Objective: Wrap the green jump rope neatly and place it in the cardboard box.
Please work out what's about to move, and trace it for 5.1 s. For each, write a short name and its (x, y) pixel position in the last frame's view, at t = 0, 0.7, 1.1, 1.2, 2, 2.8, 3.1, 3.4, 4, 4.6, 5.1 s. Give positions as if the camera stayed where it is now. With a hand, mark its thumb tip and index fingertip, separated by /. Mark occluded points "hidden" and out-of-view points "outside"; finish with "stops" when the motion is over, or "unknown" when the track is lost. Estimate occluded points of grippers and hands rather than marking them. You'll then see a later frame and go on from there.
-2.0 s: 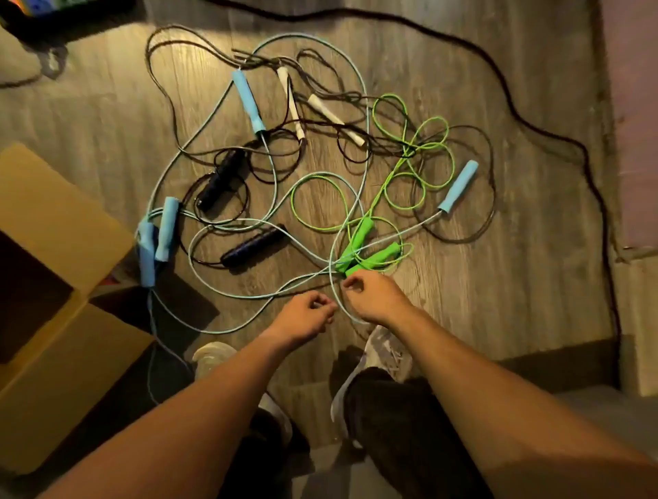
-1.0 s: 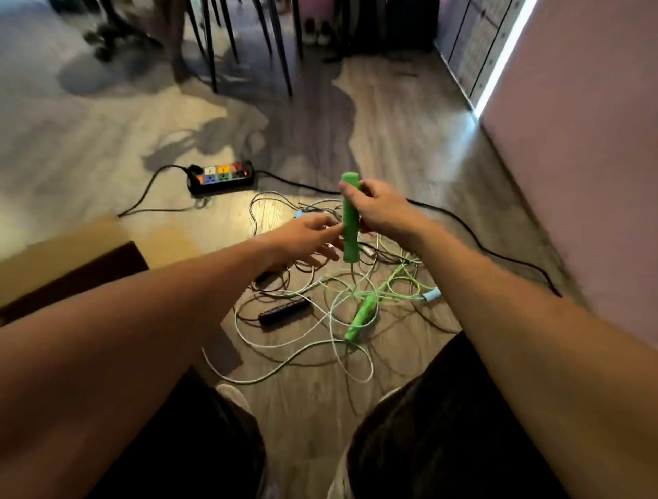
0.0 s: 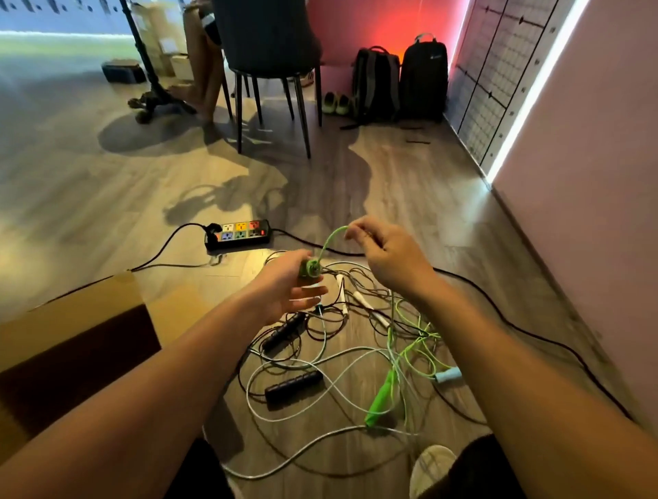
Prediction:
green jump rope: (314, 265) (306, 288) (208, 262) (225, 288) (244, 252) (301, 325) (257, 254) (216, 251) (314, 353) (254, 241) (316, 259)
left hand: (312, 258)/(312, 254) (319, 239)/(328, 272) (193, 229)/(197, 226) (220, 242)/(224, 241) (184, 205)/(219, 213) (315, 257)/(328, 329) (208, 217)/(236, 217) (178, 219)/(199, 212) (352, 283)/(342, 367) (220, 217)/(236, 210) (332, 258)/(327, 307)
right hand: (352, 230)/(343, 239) (356, 255)/(357, 288) (323, 340)/(351, 359) (335, 326)/(350, 339) (311, 306)/(348, 346) (342, 264)/(380, 283) (312, 309)/(341, 339) (304, 329)/(350, 333) (357, 289)/(410, 306) (348, 327)/(391, 337) (361, 263)/(398, 294)

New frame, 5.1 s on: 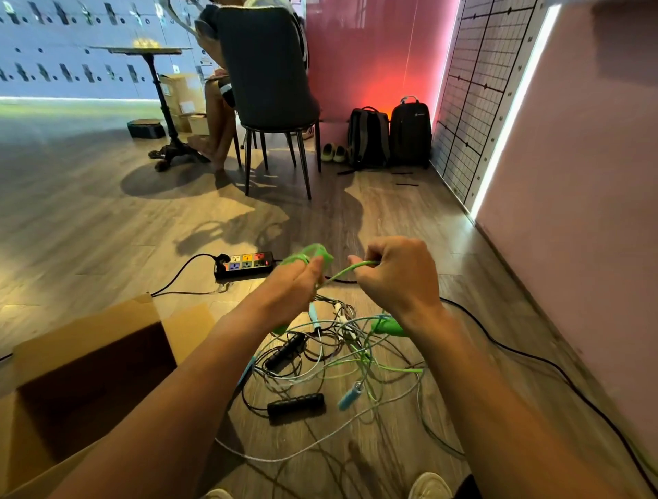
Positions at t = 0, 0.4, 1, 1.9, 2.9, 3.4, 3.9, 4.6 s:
green jump rope: (314, 257) (310, 287) (254, 239) (306, 313) (244, 241) (286, 308) (294, 319) (295, 279)
left hand: (325, 253)/(322, 293) (308, 228)/(319, 269) (217, 220)/(241, 210) (328, 264)/(316, 316) (269, 242)/(272, 263) (322, 286)/(306, 309) (331, 275)/(322, 309) (294, 227)/(310, 250)
right hand: (346, 257)/(373, 276) (345, 308)/(367, 328) (327, 290)/(351, 313) (349, 280)/(364, 277) (343, 256)/(363, 288) (423, 238)/(418, 266) (323, 257)/(311, 287) (343, 286)/(347, 304)

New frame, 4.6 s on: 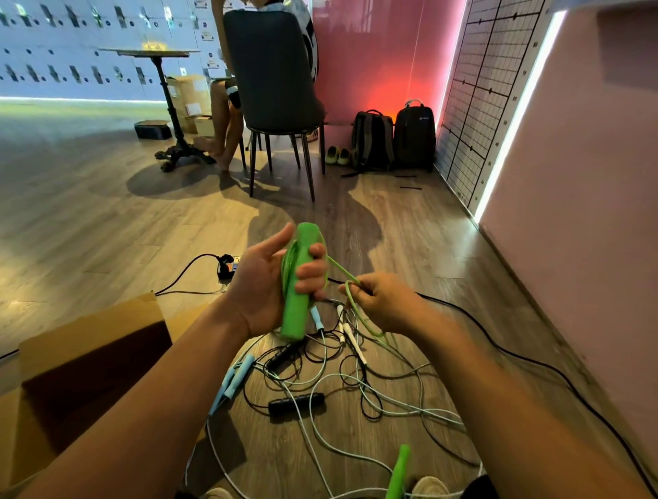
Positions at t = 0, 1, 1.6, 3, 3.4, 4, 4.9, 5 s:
green jump rope: (298, 280) (300, 286) (295, 329) (271, 271) (229, 258) (262, 256) (253, 249) (253, 256)
left hand: (298, 228)/(313, 250) (320, 286)/(305, 311) (335, 290)/(313, 332) (266, 221)/(276, 255) (198, 224)/(224, 226) (285, 254)/(292, 277) (223, 225)/(246, 225) (242, 227)/(261, 237)
right hand: (346, 288)/(349, 306) (419, 231)/(389, 248) (452, 245)/(427, 252) (369, 254)/(367, 270) (369, 275)/(367, 298) (349, 264)/(342, 267) (334, 294)/(332, 313) (339, 281)/(334, 297)

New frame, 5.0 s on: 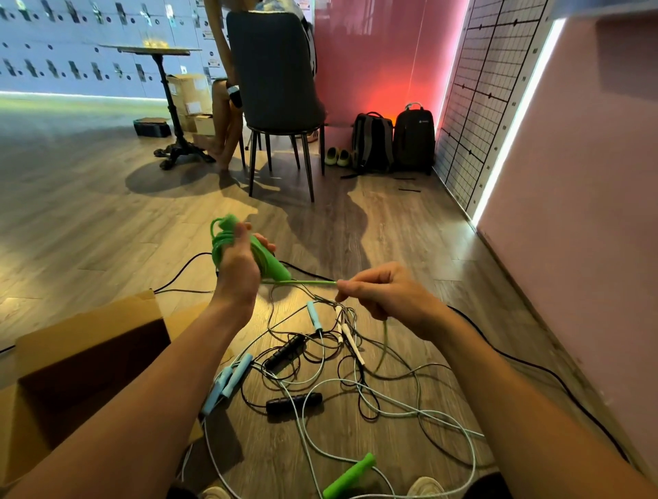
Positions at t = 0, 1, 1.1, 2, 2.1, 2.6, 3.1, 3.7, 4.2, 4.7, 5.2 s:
green jump rope: (257, 255) (293, 253) (286, 251) (313, 307) (308, 294) (260, 262) (306, 308) (324, 308) (314, 290) (309, 290) (295, 319)
left hand: (246, 225)/(265, 236) (263, 223)/(299, 224) (252, 226)/(284, 223) (324, 254)/(339, 302) (312, 239)/(331, 281) (233, 233)/(256, 238) (316, 265)/(326, 297) (346, 263)/(335, 298) (320, 249)/(319, 270) (319, 257)/(320, 275) (294, 294)/(291, 302)
right hand: (342, 281)/(337, 297) (336, 282)/(338, 313) (331, 294)/(336, 324) (358, 257)/(356, 280) (352, 261)/(353, 295) (325, 311)/(345, 332) (338, 274)/(349, 290) (336, 241)/(331, 262) (326, 256)/(308, 251) (321, 268)/(314, 244) (308, 305)/(301, 279)

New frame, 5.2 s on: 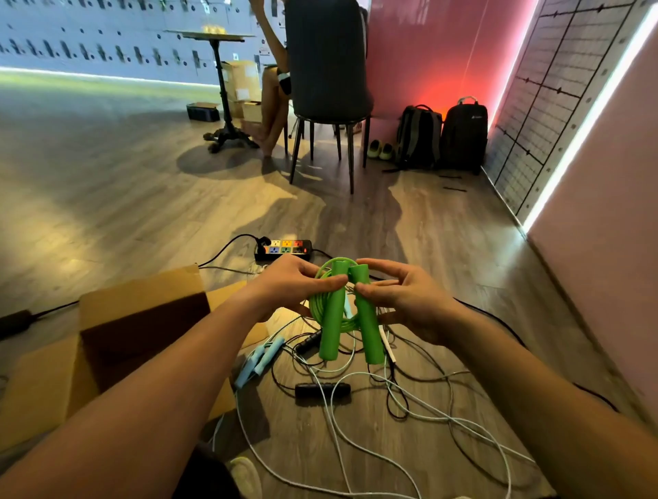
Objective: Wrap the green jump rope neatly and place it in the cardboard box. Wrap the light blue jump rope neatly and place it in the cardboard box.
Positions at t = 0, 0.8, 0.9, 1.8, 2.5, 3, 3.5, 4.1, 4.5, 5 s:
green jump rope: (344, 306) (220, 337) (230, 334) (215, 303) (209, 312) (209, 312) (211, 320) stops
light blue jump rope: (269, 355) (269, 355) (269, 355) (269, 355) (269, 355) (269, 355) (269, 355) (269, 355) (298, 351) (320, 320)
open cardboard box: (134, 350) (134, 350) (134, 350) (134, 350) (134, 350) (134, 350) (134, 350) (224, 310) (230, 318) (230, 318)
left hand: (343, 280)/(338, 288) (237, 333)/(237, 341) (248, 331)/(247, 338) (221, 306)/(214, 298) (211, 322)/(201, 320) (212, 323)/(197, 327) (241, 326)/(235, 333) (273, 319)/(271, 311) (273, 374)/(277, 371) (313, 335)/(315, 322)
right hand: (357, 294)/(351, 267) (243, 339)/(241, 323) (253, 338)/(251, 323) (226, 305)/(233, 298) (223, 320)/(226, 315) (220, 325)/(231, 317) (250, 324)/(246, 319) (290, 336)/(286, 338) (279, 392)/(283, 384) (316, 311)/(316, 308)

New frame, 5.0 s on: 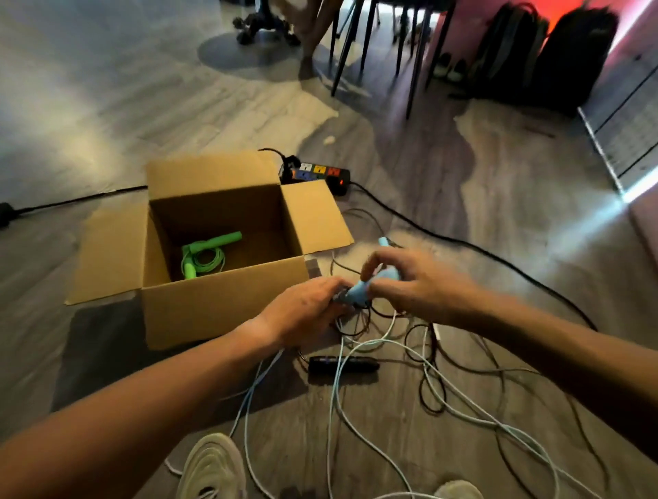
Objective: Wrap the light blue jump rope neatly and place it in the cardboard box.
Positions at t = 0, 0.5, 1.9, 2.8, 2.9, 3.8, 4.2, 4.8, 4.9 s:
light blue jump rope: (370, 287) outside (544, 447) outside (549, 433) (436, 41) (437, 152) (572, 147) (485, 93)
left hand: (352, 303)/(356, 284) outside/(512, 61) (604, 131)/(630, 201) outside outside/(656, 334) outside (525, 38)/(498, 138) unknown
right hand: (368, 274)/(369, 268) (536, 304)/(508, 325) outside outside outside (640, 331)/(622, 398) outside outside/(625, 349) (587, 312)/(553, 394)

